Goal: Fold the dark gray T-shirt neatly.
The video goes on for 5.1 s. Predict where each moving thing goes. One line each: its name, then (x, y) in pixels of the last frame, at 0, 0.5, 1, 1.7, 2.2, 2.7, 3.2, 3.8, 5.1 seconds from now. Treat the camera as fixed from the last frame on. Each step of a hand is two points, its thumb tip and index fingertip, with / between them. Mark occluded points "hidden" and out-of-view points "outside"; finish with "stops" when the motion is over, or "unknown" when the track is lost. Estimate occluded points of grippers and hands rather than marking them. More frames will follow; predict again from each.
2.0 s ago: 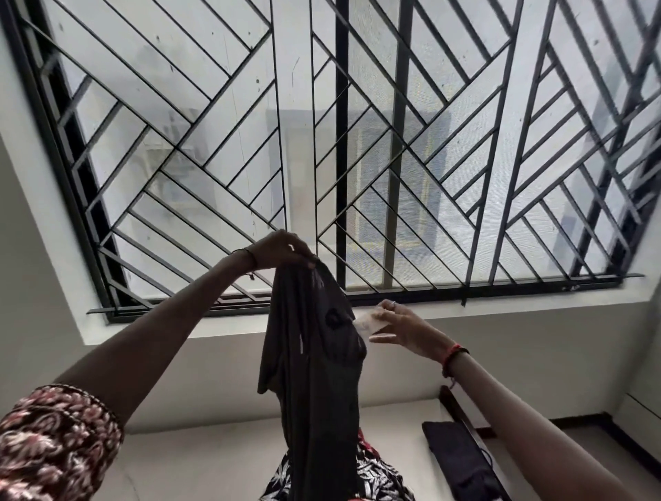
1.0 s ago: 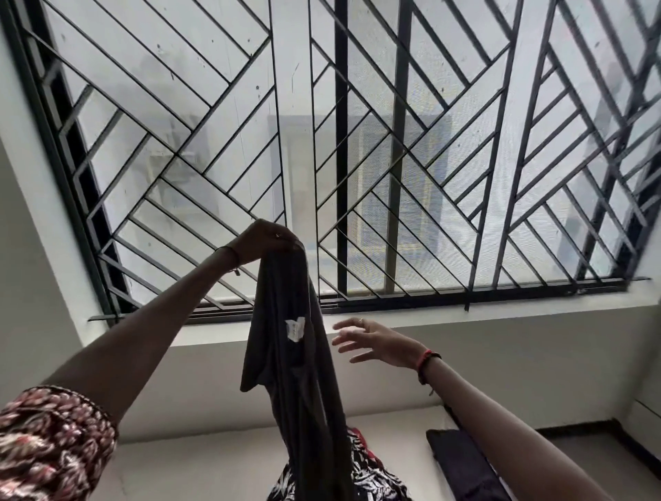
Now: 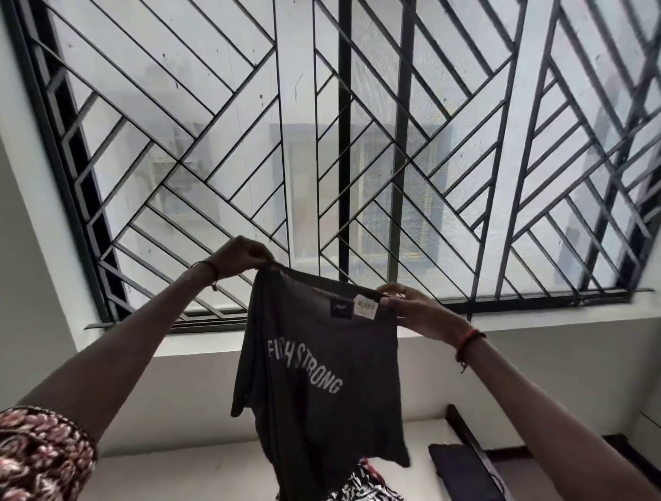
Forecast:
dark gray T-shirt: (325, 382) (361, 381) (380, 383) (368, 398) (372, 406) (365, 397) (356, 341) (357, 346) (327, 356)
left hand: (267, 267)/(275, 265) (288, 276)/(292, 274) (320, 253)/(308, 267) (360, 277)/(359, 283) (363, 268)/(356, 253) (381, 259)/(376, 261) (349, 210)/(351, 207) (357, 204)/(355, 209) (292, 243)/(294, 243)
right hand: (381, 303)/(373, 296) (423, 265)/(426, 266) (426, 261)/(432, 264) (366, 274)/(370, 289) (375, 265)/(370, 267) (382, 329)/(385, 277) (416, 369)/(403, 359) (383, 366)/(393, 370) (428, 360)/(430, 359)

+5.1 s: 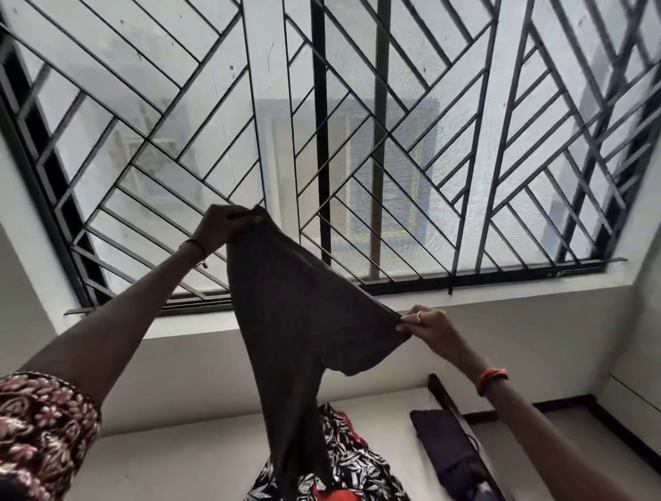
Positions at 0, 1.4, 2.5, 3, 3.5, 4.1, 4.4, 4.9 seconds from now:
dark gray T-shirt: (297, 331) (306, 379) (183, 365) outside outside outside outside outside
left hand: (259, 219)/(261, 219) (229, 309)/(233, 304) (80, 343)/(79, 343) outside outside outside outside outside
right hand: (398, 330)/(400, 330) (414, 341)/(411, 341) (266, 345)/(266, 343) outside outside outside outside outside

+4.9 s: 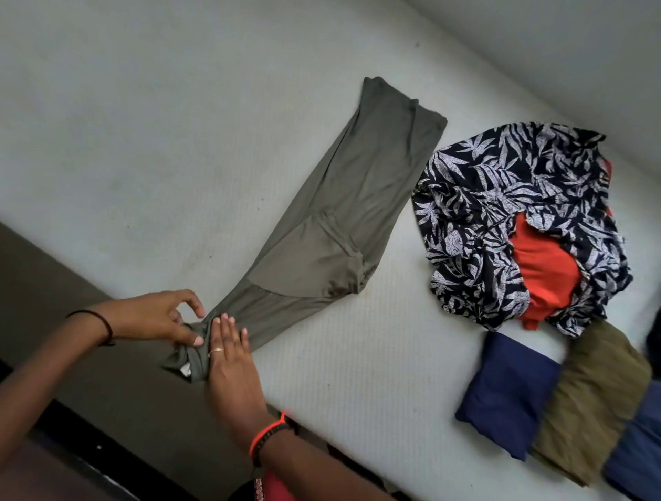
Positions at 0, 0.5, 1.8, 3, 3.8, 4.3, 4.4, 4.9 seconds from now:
dark gray T-shirt: (325, 227) (329, 232) (331, 241) (330, 251) (336, 242) (331, 272) (332, 263) (329, 250)
left hand: (211, 345)/(204, 322) (255, 269)/(270, 318) (228, 329)/(271, 305) (284, 274)/(287, 281) (272, 307)/(306, 270) (282, 293)/(282, 293) (295, 259)/(289, 261) (284, 210)/(273, 207)
right hand: (223, 357)/(224, 315) (258, 356)/(245, 352) (281, 362)/(288, 326) (345, 258)/(326, 257) (335, 316)/(331, 288) (345, 312)/(330, 298) (363, 281)/(354, 278) (375, 218)/(382, 214)

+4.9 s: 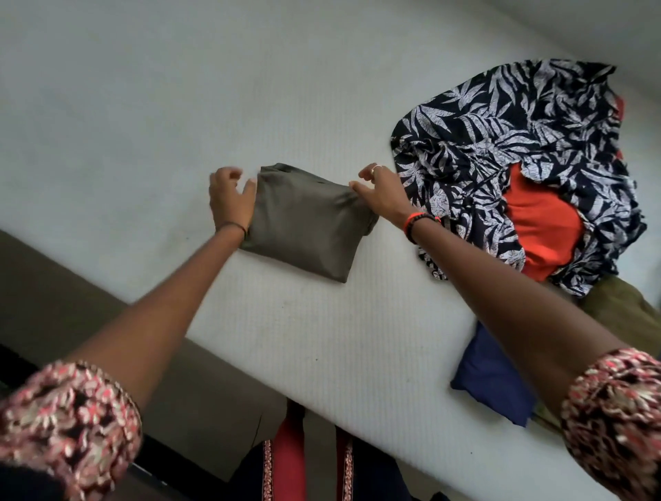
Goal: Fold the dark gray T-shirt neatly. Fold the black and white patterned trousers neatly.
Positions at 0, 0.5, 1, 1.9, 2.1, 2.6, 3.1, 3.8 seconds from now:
dark gray T-shirt: (307, 222) (305, 223) (341, 258) (525, 365) (523, 366) (523, 366) (531, 372) (531, 372)
black and white leaf-patterned trousers: (511, 155) (511, 155) (511, 155) (511, 155) (511, 155) (511, 155) (511, 155) (527, 160)
left hand: (253, 183)/(242, 181) (296, 237)/(294, 247) (319, 260)/(311, 239) (506, 356)/(483, 333) (485, 370)/(468, 357) (486, 363)/(469, 351) (470, 192)/(467, 193) (508, 171)/(483, 162)
right hand: (352, 184)/(361, 179) (319, 204)/(343, 194) (356, 251)/(365, 262) (529, 388)/(526, 384) (529, 400)/(530, 391) (529, 404)/(536, 410) (582, 257)/(565, 259) (494, 179)/(490, 154)

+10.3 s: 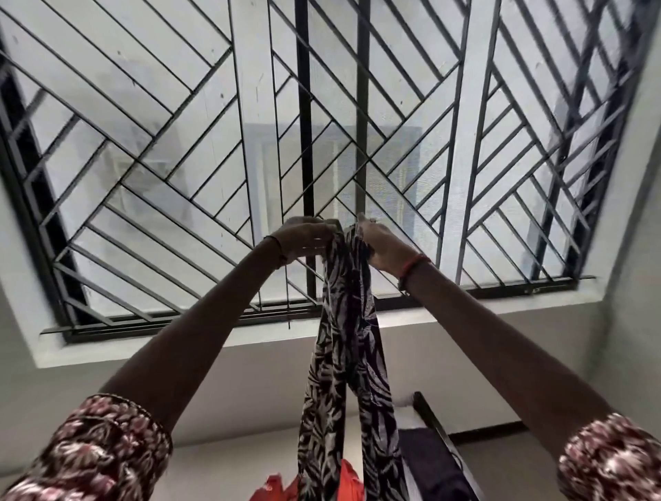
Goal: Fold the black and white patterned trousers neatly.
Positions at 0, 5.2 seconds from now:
black and white leaf-patterned trousers: (348, 362) (282, 316)
right hand: (359, 216)/(346, 235) (331, 392)/(342, 402)

